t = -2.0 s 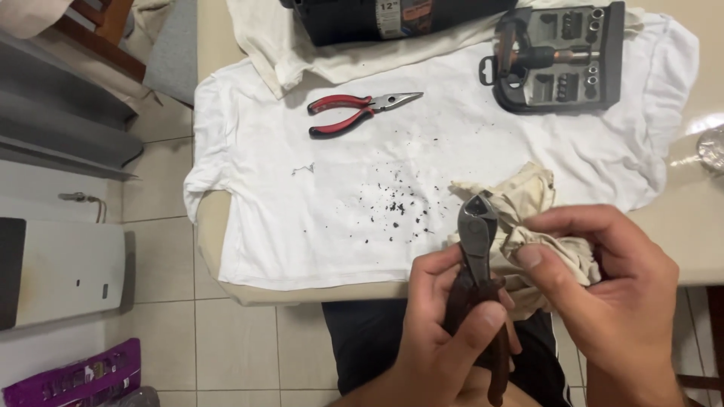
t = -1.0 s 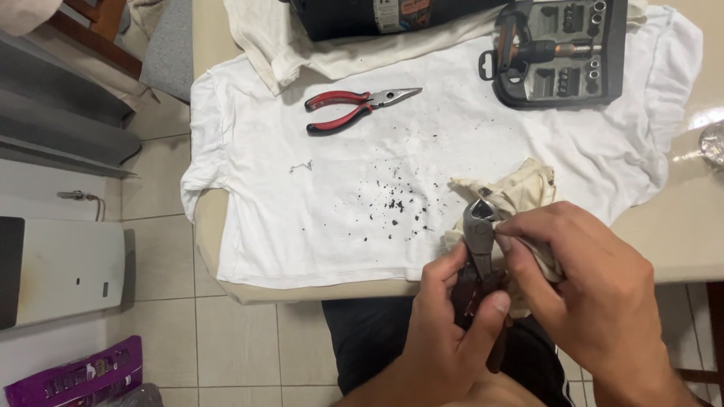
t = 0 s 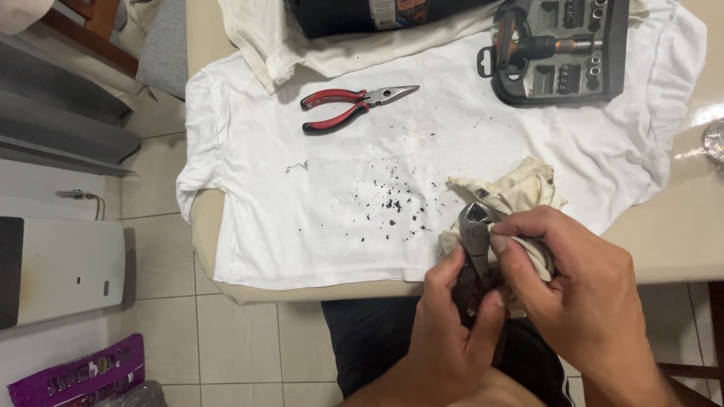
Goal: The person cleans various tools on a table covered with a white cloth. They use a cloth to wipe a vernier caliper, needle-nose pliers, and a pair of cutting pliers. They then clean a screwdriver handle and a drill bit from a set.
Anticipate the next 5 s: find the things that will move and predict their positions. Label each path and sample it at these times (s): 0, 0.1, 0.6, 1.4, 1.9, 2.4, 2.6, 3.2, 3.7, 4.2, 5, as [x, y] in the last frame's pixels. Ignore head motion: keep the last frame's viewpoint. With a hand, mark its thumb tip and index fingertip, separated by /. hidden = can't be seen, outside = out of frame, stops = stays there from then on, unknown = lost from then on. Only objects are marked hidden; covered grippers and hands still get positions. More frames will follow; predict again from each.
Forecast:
brown-handled cutting pliers: [481, 275] [480, 275] [480, 274] [473, 266] [464, 257] [476, 258] [475, 260] [476, 256] [471, 256] [466, 240] [484, 243]
cream cleaning rag: [517, 220] [517, 221] [516, 220] [519, 236] [520, 237] [522, 224] [522, 218] [523, 219] [523, 215] [526, 240] [526, 231]
left hand: [493, 302]/[458, 250] [493, 302]/[458, 250] [493, 302]/[459, 251] [488, 293]/[458, 241] [482, 294]/[456, 228] [476, 304]/[470, 219] [473, 298]/[472, 221] [472, 293]/[468, 219] [468, 290]/[459, 219] [461, 276]/[463, 193] [489, 263]/[481, 203]
right hand: [508, 247]/[502, 237] [507, 248]/[502, 238] [510, 249]/[503, 239] [525, 230]/[524, 225] [528, 246]/[522, 216] [518, 245]/[517, 232] [512, 268]/[499, 251] [513, 271]/[510, 240] [508, 279]/[485, 247] [557, 244]/[555, 223] [531, 236]/[538, 218]

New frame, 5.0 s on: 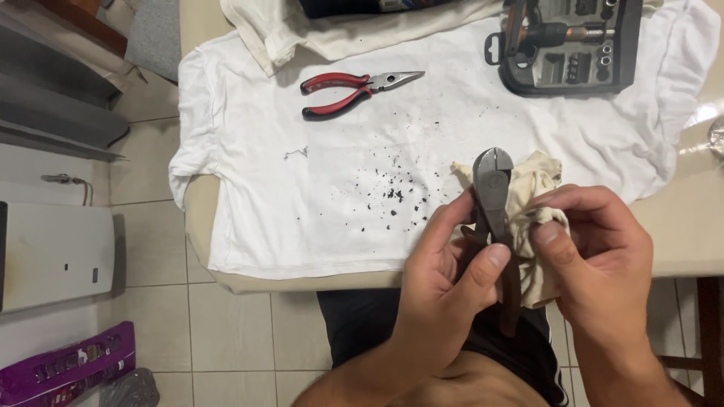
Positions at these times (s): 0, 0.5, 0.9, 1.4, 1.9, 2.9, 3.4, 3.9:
brown-handled cutting pliers: [492, 232] [498, 229] [506, 234] [511, 249] [515, 254] [562, 232] [566, 248] [561, 265]
cream cleaning rag: [534, 220] [539, 224] [543, 226] [542, 228] [535, 219] [503, 210] [510, 210] [523, 203]
left hand: [499, 252]/[490, 191] [492, 251]/[489, 197] [505, 266]/[495, 202] [520, 297]/[484, 207] [530, 294]/[499, 212] [589, 301]/[582, 234] [575, 290]/[604, 257] [569, 297]/[590, 282]
right hand: [540, 226]/[546, 207] [514, 269]/[538, 225] [527, 268]/[538, 235] [545, 257]/[535, 231] [559, 253]/[582, 229] [600, 193]/[565, 215] [576, 225]/[580, 224] [611, 246]/[587, 245]

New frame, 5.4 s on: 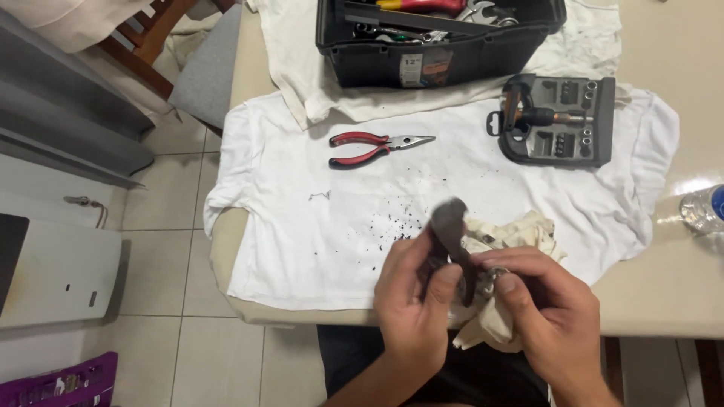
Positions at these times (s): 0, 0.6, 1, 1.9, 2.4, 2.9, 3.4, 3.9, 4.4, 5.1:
brown-handled cutting pliers: [455, 251] [416, 258] [444, 209] outside [418, 39] [409, 34] stops
cream cleaning rag: [506, 266] [515, 263] [497, 263] [521, 256] [513, 250] [513, 258] [513, 265] [519, 265] stops
red needle-nose pliers: [380, 146] [380, 146] [380, 146] [380, 146] [380, 146] [380, 146] [377, 142] [397, 27] [406, 19] [404, 18]
left hand: [453, 269]/[453, 232] [418, 242]/[403, 182] [460, 225]/[467, 182] [409, 14]/outside [400, 48]/[428, 27] outside [366, 161]/[367, 131] [385, 49]/[377, 24] [398, 21]/outside [531, 123]/[503, 109]
right hand: [502, 275]/[486, 268] [450, 321]/[436, 269] [448, 276]/[459, 213] [511, 178]/[505, 168] [507, 177]/[500, 167] [509, 176]/[503, 165] [500, 176]/[495, 168] [499, 174]/[493, 165] [502, 176]/[493, 165] [569, 157]/[597, 119]

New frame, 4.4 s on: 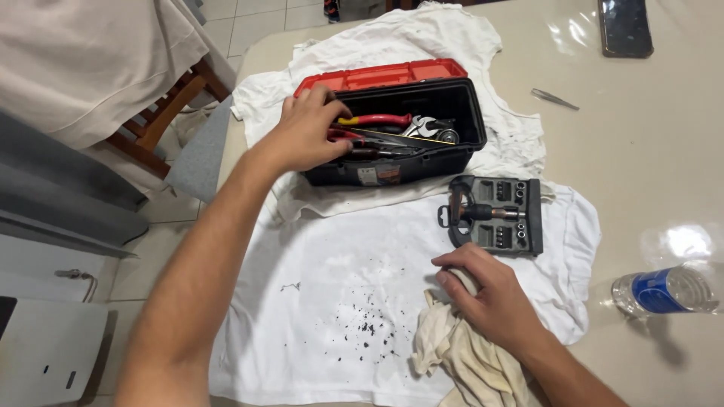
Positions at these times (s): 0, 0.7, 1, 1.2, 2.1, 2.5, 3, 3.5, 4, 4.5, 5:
black and gray bit set case: [493, 215] [496, 216] [499, 215] [498, 207] [384, 259] [388, 255] [389, 252] [389, 250] [392, 255] [371, 230] [363, 225]
black and orange screwdriver T-handle: [476, 211] [479, 212] [482, 209] [478, 199] [385, 239] [390, 238] [393, 231] [394, 229] [405, 217] [438, 193] [416, 211]
metal screwdriver extension shaft: [512, 214] [514, 214] [516, 218] [513, 219] [387, 277] [390, 276] [392, 272] [392, 269] [399, 261] [426, 232] [411, 252]
left hand: [351, 143]/[352, 119] [471, 219]/[449, 205] [465, 208]/[458, 204] [463, 206]/[449, 190] [381, 225]/[380, 213] [384, 236]/[383, 209] [379, 232]/[385, 201] [378, 227]/[385, 201] [380, 230]/[386, 202] [356, 209]/[357, 187] [394, 237]/[386, 205]
right hand: [441, 275]/[435, 264] [498, 257]/[519, 222] [520, 235]/[544, 200] [530, 223]/[572, 181] [398, 232]/[394, 210] [401, 224]/[399, 207] [406, 214]/[407, 202] [406, 217]/[403, 204] [417, 206]/[413, 198] [447, 182]/[452, 178] [423, 205]/[424, 199]

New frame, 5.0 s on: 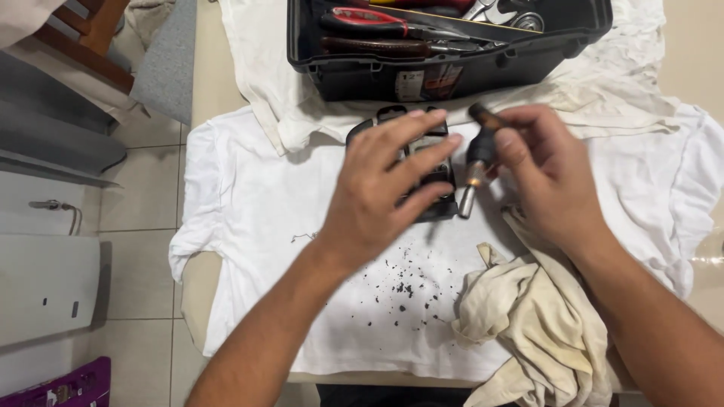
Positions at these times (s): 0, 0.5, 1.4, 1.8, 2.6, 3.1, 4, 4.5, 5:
black and orange screwdriver T-handle: [483, 145] [427, 182] [424, 214] [413, 211] [407, 191] [404, 193] [422, 206] [466, 171] [470, 164]
metal screwdriver extension shaft: [467, 201] [486, 161] [484, 192] [502, 169] [548, 142] [532, 143] [534, 160] stops
left hand: [447, 182]/[451, 137] [448, 186]/[449, 160] [458, 205]/[458, 189] [447, 201]/[444, 185] [445, 186]/[439, 165] [449, 193]/[438, 164] [458, 216]/[457, 187] [449, 196]/[443, 174] [440, 182]/[428, 159]
right hand: [499, 137]/[495, 127] [484, 178]/[484, 141] [468, 198]/[465, 196] [513, 156]/[506, 159] [572, 136]/[558, 134] [554, 153]/[548, 138] [486, 188]/[485, 154] [479, 205]/[481, 130] [491, 204]/[500, 125]

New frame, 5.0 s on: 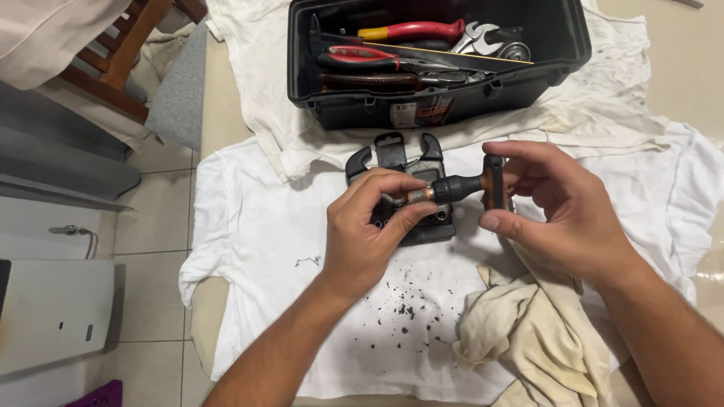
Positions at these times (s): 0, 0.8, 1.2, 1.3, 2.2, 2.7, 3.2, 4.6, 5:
cream cleaning rag: [534, 332] [534, 332] [528, 333] [525, 335] [530, 312] [516, 297] [525, 313] [548, 339] [526, 305]
black and orange screwdriver T-handle: [462, 188] [422, 212] [426, 231] [435, 242] [429, 242] [446, 223] [458, 245] [476, 272] [420, 204]
left hand: [432, 206]/[421, 184] [425, 224]/[427, 201] [458, 237]/[434, 227] [472, 257]/[441, 241] [464, 244]/[455, 228] [455, 237]/[450, 218] [464, 257]/[454, 242] [495, 271]/[472, 258] [426, 220]/[421, 200]
right hand: [484, 224]/[489, 149] [514, 225]/[528, 218] [516, 239]/[518, 246] [511, 239]/[509, 247] [509, 257]/[500, 244] [490, 236]/[479, 206] [474, 242]/[489, 243] [499, 229]/[504, 226] [519, 181]/[514, 184]

